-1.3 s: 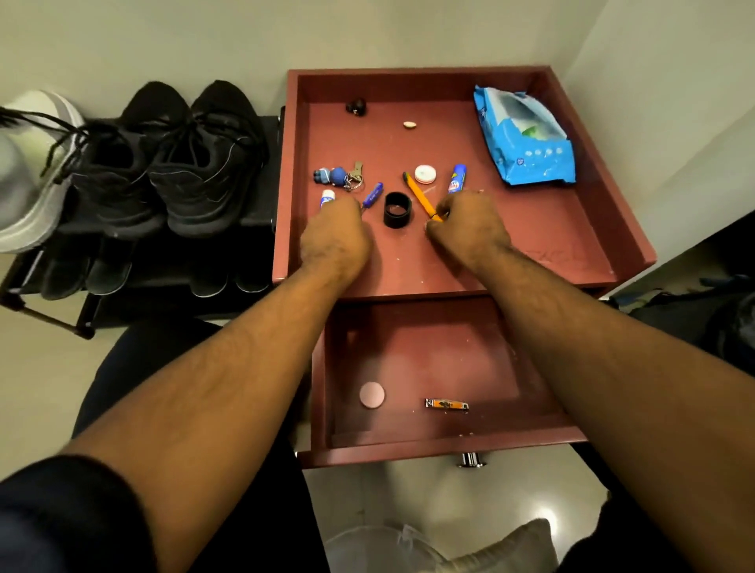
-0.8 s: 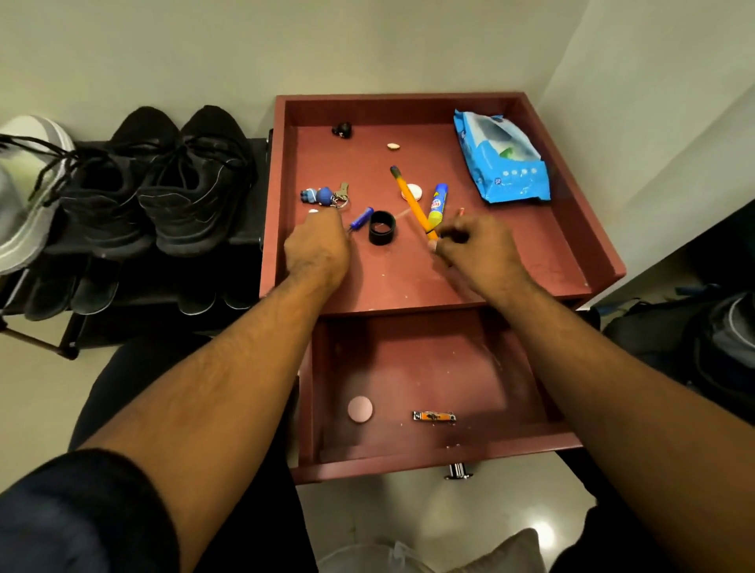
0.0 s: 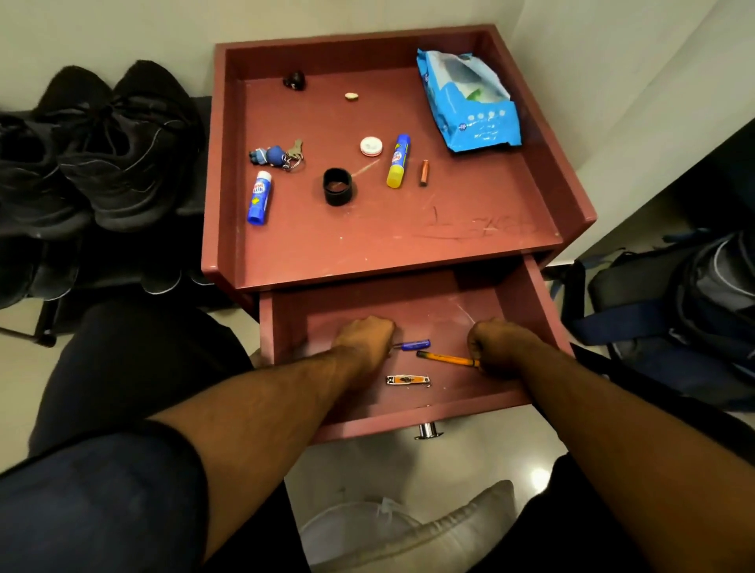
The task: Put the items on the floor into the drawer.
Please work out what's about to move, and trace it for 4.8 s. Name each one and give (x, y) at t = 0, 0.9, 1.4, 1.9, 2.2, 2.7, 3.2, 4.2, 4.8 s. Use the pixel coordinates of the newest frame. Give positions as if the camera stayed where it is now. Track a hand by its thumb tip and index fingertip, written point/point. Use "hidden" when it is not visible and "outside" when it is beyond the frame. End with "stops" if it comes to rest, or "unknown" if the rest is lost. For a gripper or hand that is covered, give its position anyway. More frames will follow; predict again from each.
black plastic ring: (337, 187) (348, 186) hidden hidden hidden (374, 324) stops
blue glue stick with yellow end: (399, 161) (397, 158) (432, 290) (439, 324) stops
blue glue stick with white end: (260, 198) (260, 198) (260, 198) (260, 198) (260, 198) (316, 214) (370, 230) hidden (438, 375)
small copper battery: (423, 172) (423, 172) (423, 172) (423, 172) (423, 172) (422, 186) (420, 202) hidden (488, 327)
left hand: (388, 350)/(386, 349) (354, 205)/(351, 166) (396, 330)/(407, 310) (376, 327)/(388, 311) (392, 328)/(395, 303) (278, 195)/(285, 176) (366, 241)/(387, 214) (456, 361)/(464, 353) (275, 156)/(280, 132)
right hand: (485, 365)/(476, 355) (380, 168)/(405, 169) (453, 309)/(456, 305) (458, 331)/(459, 327) (455, 334)/(458, 319) (405, 210)/(397, 181) (411, 218)/(414, 195) (486, 326)/(477, 319) (351, 187)/(343, 169)

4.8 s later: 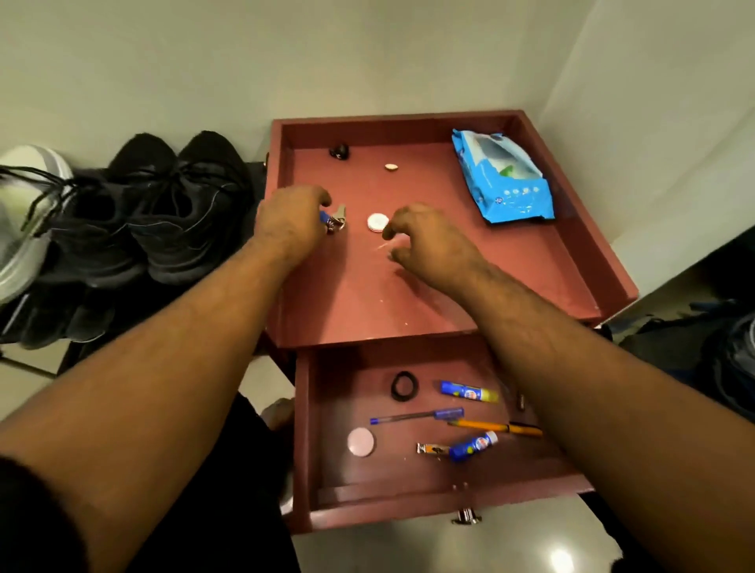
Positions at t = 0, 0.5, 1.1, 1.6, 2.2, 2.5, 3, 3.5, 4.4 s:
keys with blue figure keychain: (328, 219) (365, 248) (352, 333) (342, 400) (342, 400) (342, 400) (342, 400) (342, 400) hidden
small white round container: (377, 222) (399, 262) (428, 386) (427, 388) (427, 388) (427, 388) (427, 388) (427, 388) hidden
red wooden drawer: (451, 428) (451, 428) (451, 428) (451, 428) (451, 428) (451, 428) (451, 428) (451, 428) (444, 377)
left hand: (321, 220)/(326, 198) (357, 244)/(352, 241) (374, 403)/(375, 387) (375, 411)/(370, 409) (347, 165)/(355, 139) (346, 159)/(350, 155) (414, 313)/(414, 306) (389, 441)/(389, 421) (405, 388)/(423, 357)
right hand: (392, 253)/(385, 235) (395, 259)/(395, 258) (436, 395)/(421, 380) (424, 378)/(420, 361) (384, 178)/(378, 167) (393, 176)/(389, 177) (462, 311)/(447, 299) (439, 427)/(420, 428) (467, 397)/(475, 392)

